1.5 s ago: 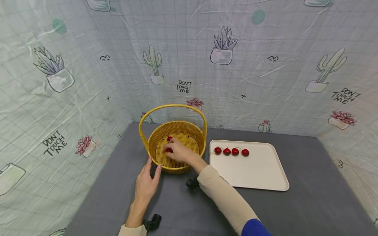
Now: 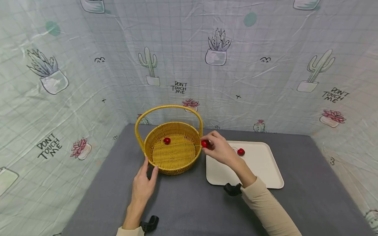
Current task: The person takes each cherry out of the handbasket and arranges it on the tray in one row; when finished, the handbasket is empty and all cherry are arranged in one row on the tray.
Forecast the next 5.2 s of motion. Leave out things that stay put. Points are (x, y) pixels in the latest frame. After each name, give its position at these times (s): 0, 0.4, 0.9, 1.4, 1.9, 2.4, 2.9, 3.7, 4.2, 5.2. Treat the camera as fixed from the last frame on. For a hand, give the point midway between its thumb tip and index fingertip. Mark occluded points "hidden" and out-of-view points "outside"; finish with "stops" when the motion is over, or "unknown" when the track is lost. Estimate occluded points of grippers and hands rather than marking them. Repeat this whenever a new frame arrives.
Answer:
red cherry: (204, 144) (226, 143) (242, 143) (251, 148) (250, 151) stops
right hand: (201, 145) (223, 144) (240, 144) (249, 148) (249, 152) (249, 145) (235, 139) (196, 139) (178, 141) (161, 134)

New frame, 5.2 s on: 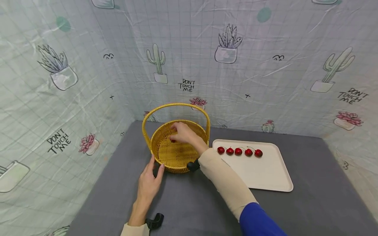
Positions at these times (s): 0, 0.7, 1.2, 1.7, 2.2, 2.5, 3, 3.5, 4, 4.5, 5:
red cherry: (172, 140) (171, 137) (174, 137) (175, 133) (180, 135) (183, 136) (200, 140) (230, 139) (258, 140) (271, 149) (270, 154)
right hand: (168, 133) (167, 139) (170, 139) (171, 135) (175, 137) (179, 138) (196, 140) (226, 139) (255, 141) (268, 149) (268, 154)

